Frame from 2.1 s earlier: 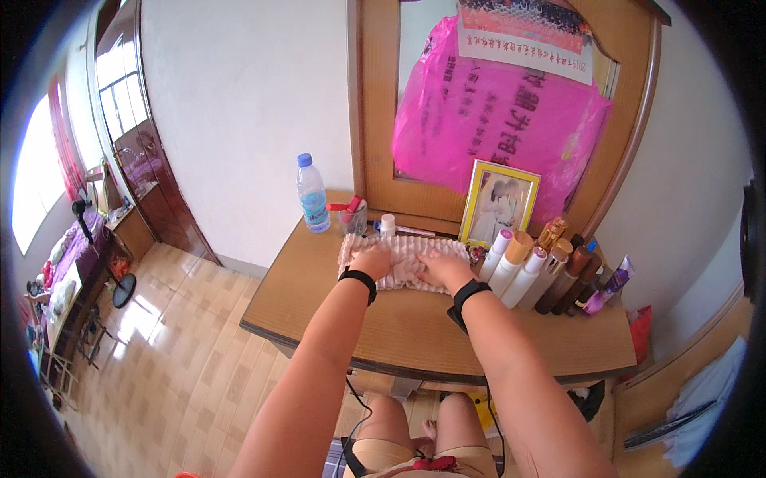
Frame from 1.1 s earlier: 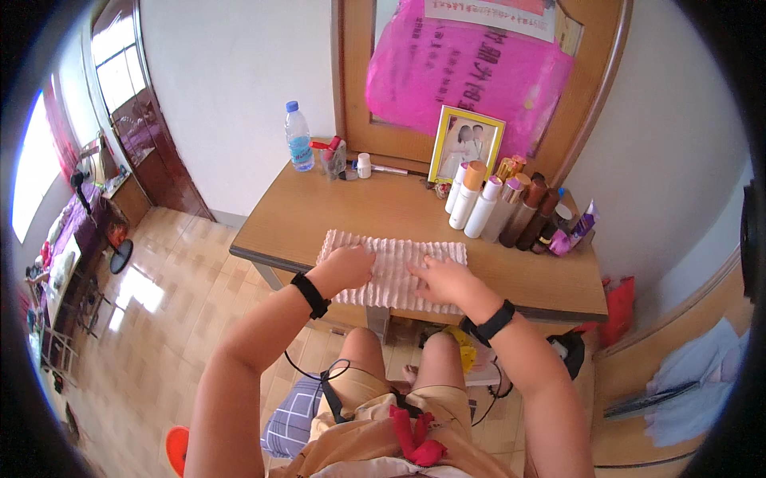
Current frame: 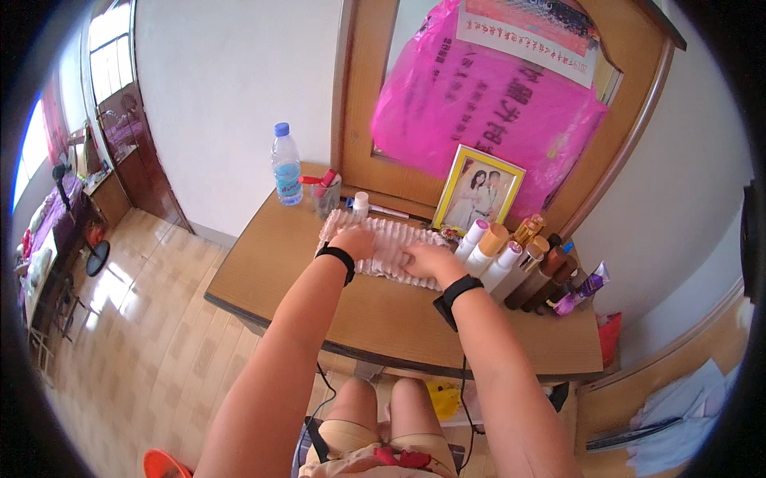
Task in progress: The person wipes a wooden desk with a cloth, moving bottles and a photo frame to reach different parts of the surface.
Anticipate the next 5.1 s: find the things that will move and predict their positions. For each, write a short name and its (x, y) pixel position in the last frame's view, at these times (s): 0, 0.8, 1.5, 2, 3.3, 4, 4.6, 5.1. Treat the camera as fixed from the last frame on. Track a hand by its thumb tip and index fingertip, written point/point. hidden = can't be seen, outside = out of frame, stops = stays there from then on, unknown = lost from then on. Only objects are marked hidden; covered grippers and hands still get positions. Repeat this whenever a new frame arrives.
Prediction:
pink and white striped cloth: (387, 249) (381, 305) (374, 283) (365, 248) (472, 335) (280, 299) (260, 292) (399, 331)
left hand: (373, 248)/(367, 245) (356, 303)/(356, 292) (355, 286)/(352, 274) (351, 259)/(350, 245) (483, 353)/(482, 325) (267, 280)/(272, 272) (243, 277)/(246, 265) (400, 332)/(397, 306)
right hand: (404, 268)/(403, 253) (406, 332)/(401, 308) (393, 304)/(393, 289) (382, 267)/(380, 250) (493, 372)/(503, 348) (287, 331)/(288, 292) (268, 322)/(263, 289) (419, 366)/(425, 336)

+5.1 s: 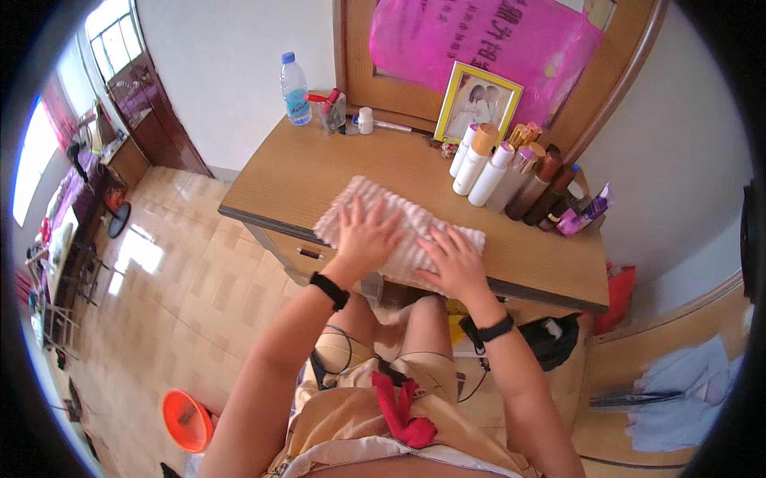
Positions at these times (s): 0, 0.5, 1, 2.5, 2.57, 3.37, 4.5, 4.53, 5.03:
pink and white striped cloth: (400, 234) (487, 251) (379, 202) (449, 250) (463, 253) (373, 213) (470, 252) (480, 255) (563, 272)
left hand: (401, 236)/(399, 212) (501, 268)/(498, 240) (382, 204)/(377, 182) (446, 261)/(445, 231) (467, 269)/(467, 239) (350, 216)/(349, 190) (452, 286)/(455, 241) (463, 290)/(467, 246) (535, 301)/(555, 273)
right hand: (418, 271)/(424, 240) (504, 282)/(517, 264) (394, 230)/(401, 207) (472, 271)/(475, 251) (493, 272)/(497, 255) (368, 237)/(384, 203) (494, 267)/(493, 259) (507, 268)/(506, 262) (590, 284)/(592, 274)

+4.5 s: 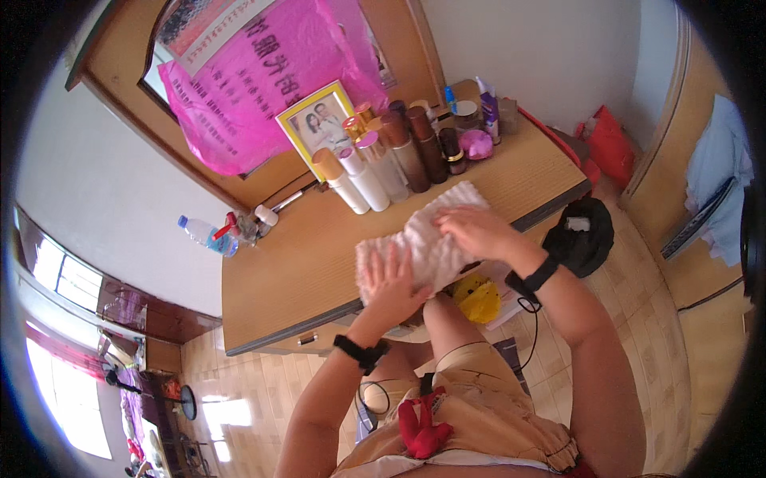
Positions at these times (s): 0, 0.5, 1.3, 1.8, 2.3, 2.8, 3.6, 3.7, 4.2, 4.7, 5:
pink and white striped cloth: (423, 243) (518, 186) (318, 300) (302, 306) (449, 234) (524, 192) (330, 285) (304, 303) (321, 296) (504, 203) (498, 196)
left hand: (432, 283)/(407, 245) (511, 236)/(509, 195) (307, 344)/(299, 321) (309, 329)/(289, 310) (454, 269)/(442, 233) (525, 230)/(521, 194) (311, 328)/(310, 299) (291, 340)/(287, 315) (319, 314)/(309, 295) (497, 233)/(498, 208) (492, 224)/(495, 208)
right hand: (456, 233)/(451, 228) (556, 171)/(550, 160) (347, 318)/(328, 283) (334, 326)/(312, 303) (497, 240)/(483, 218) (566, 210)/(560, 167) (357, 318)/(347, 275) (332, 329)/(320, 295) (339, 297)/(342, 272) (531, 182)/(523, 167) (526, 184)/(521, 166)

